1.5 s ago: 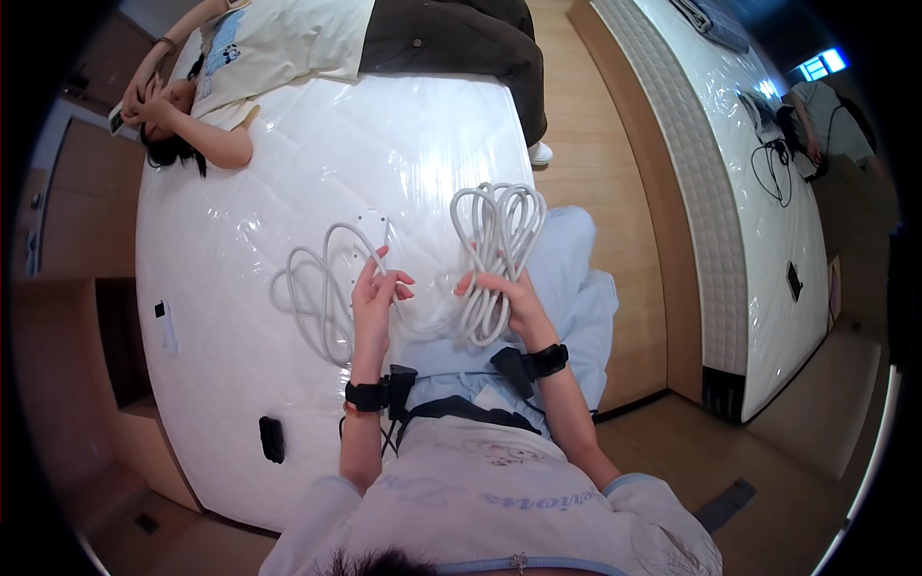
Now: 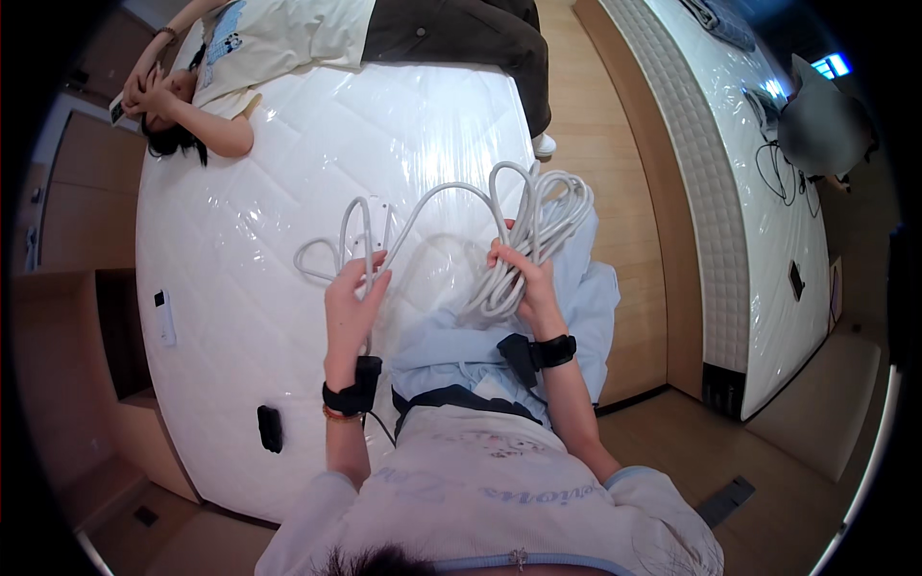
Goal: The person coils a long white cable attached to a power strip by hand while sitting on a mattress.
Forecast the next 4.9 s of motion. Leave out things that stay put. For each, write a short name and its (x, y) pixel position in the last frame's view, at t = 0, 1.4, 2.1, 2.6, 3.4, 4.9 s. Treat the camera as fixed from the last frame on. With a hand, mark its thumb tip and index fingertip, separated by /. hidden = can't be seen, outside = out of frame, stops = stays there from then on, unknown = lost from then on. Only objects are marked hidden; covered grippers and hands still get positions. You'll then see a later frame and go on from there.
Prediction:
long white power cable: (527, 245) (488, 246) (502, 243) (454, 246) (449, 242) (475, 247)
left hand: (381, 272)/(380, 259) (467, 278)/(459, 242) (357, 273)/(366, 285) (425, 280)/(415, 277) (436, 282)/(413, 285) (390, 333)/(376, 332)
right hand: (503, 250)/(506, 227) (463, 277)/(466, 250) (478, 275)/(478, 252) (437, 283)/(443, 256) (439, 279)/(440, 257) (454, 258)/(447, 252)

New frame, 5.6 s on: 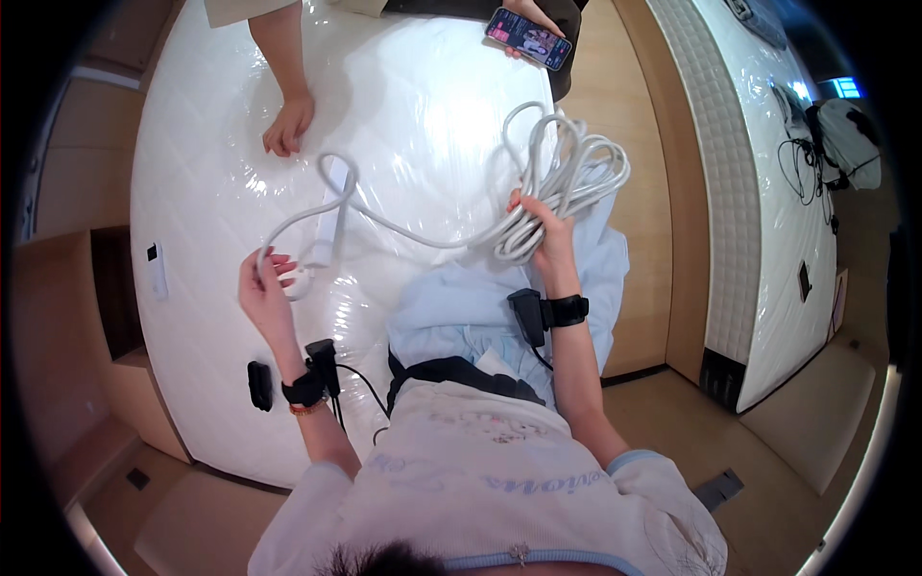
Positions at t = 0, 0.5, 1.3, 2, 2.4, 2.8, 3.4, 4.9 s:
long white power cable: (555, 187) (481, 195) (478, 201) (483, 187) (474, 193) (500, 188) (360, 225) (375, 206)
white power strip: (330, 212) (355, 202) (366, 199) (365, 184) (369, 181) (373, 185) (335, 215) hidden
left hand: (266, 260)/(270, 249) (400, 258)/(401, 240) (393, 231)/(343, 218) (376, 228)/(350, 209) (413, 218)/(359, 195) (398, 220)/(373, 192) (358, 233)/(340, 220) (365, 235)/(367, 228)
right hand: (526, 198)/(522, 189) (466, 223)/(463, 209) (458, 222)/(463, 204) (466, 222)/(468, 202) (448, 230)/(453, 205) (458, 230)/(469, 196) (359, 271)/(365, 227) (463, 176)/(470, 172)

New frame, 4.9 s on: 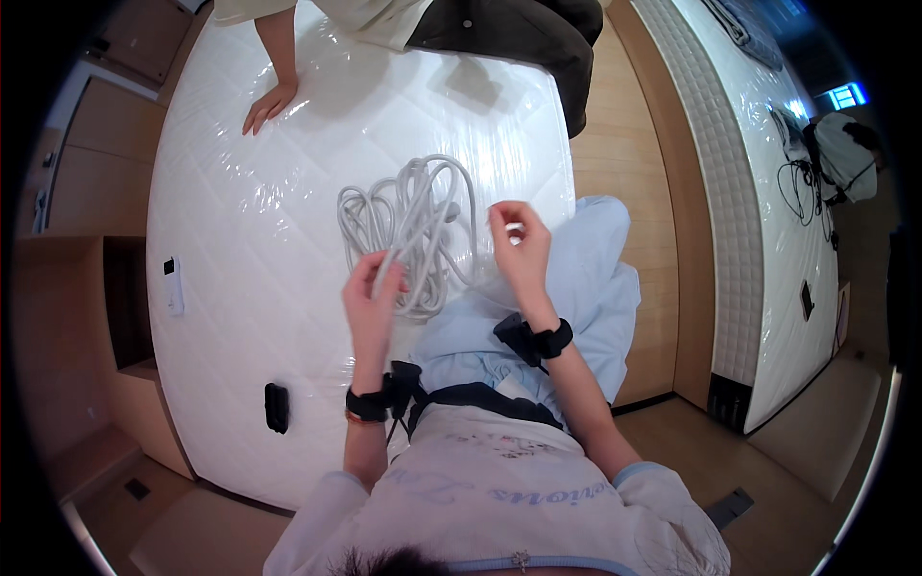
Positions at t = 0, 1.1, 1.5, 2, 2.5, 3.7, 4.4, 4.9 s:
long white power cable: (409, 238) (446, 239) (438, 229) (441, 216) (434, 228) (473, 226) (477, 233) (537, 235)
left hand: (399, 265)/(400, 258) (488, 294)/(478, 271) (466, 265)/(460, 259) (449, 259)/(460, 264) (501, 279)/(497, 271) (458, 233)/(453, 220) (388, 179)/(389, 177) (475, 232)/(480, 226)
right hand: (491, 212)/(497, 208) (480, 243)/(497, 259) (539, 223)/(548, 247) (532, 226)/(524, 224) (513, 236)/(516, 222) (512, 236)/(520, 230) (506, 281)/(513, 260) (540, 244)/(532, 225)

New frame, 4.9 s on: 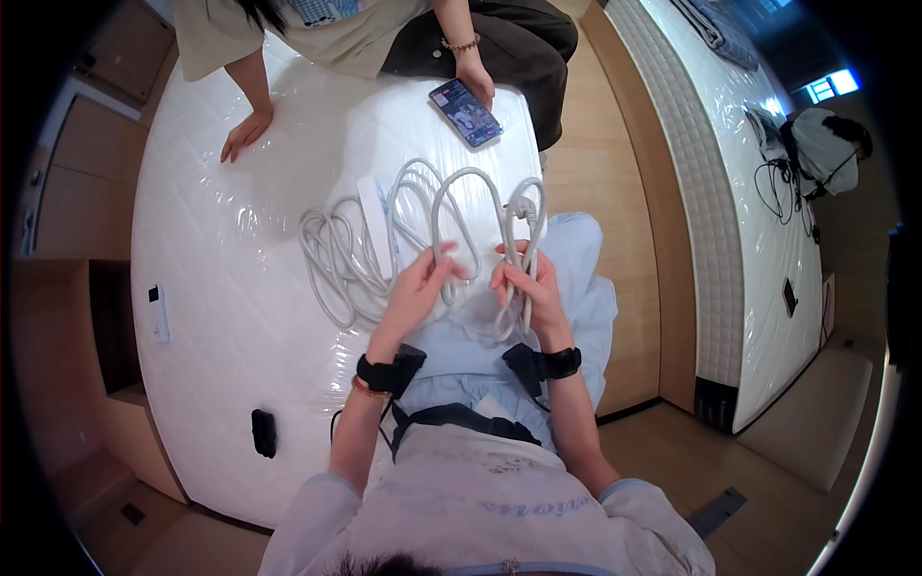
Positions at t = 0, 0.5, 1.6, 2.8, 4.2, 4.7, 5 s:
long white power cable: (504, 259) (479, 259) (483, 266) (502, 269) (482, 261) (472, 259) (485, 266)
left hand: (444, 260)/(449, 253) (461, 289)/(463, 292) (405, 270)/(405, 255) (467, 300)/(469, 299) (320, 289)/(308, 289) (289, 272)/(293, 269) (414, 291)/(417, 288)
right hand: (507, 269)/(499, 250) (468, 268)/(472, 261) (473, 283)/(479, 279) (494, 257)/(495, 249) (464, 265)/(462, 255) (457, 269)/(455, 249) (471, 266)/(469, 256)

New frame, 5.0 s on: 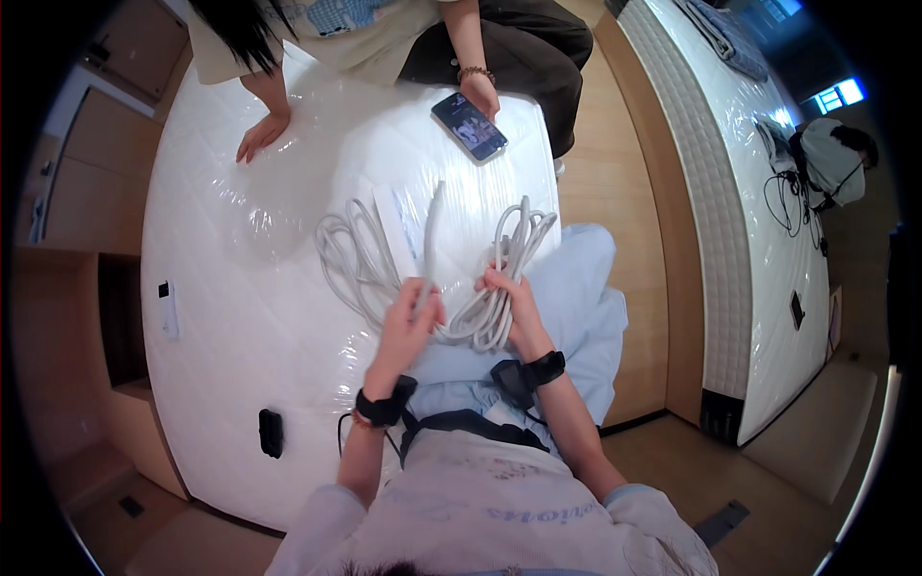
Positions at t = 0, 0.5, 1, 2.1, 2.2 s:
left hand: (430, 296)/(433, 293) (486, 322)/(497, 313) (473, 306)/(463, 300) (392, 290)/(378, 282) (392, 288)/(380, 285)
right hand: (487, 273)/(485, 263) (502, 285)/(492, 268) (485, 288)/(478, 266) (514, 269)/(505, 265) (514, 268)/(504, 264)

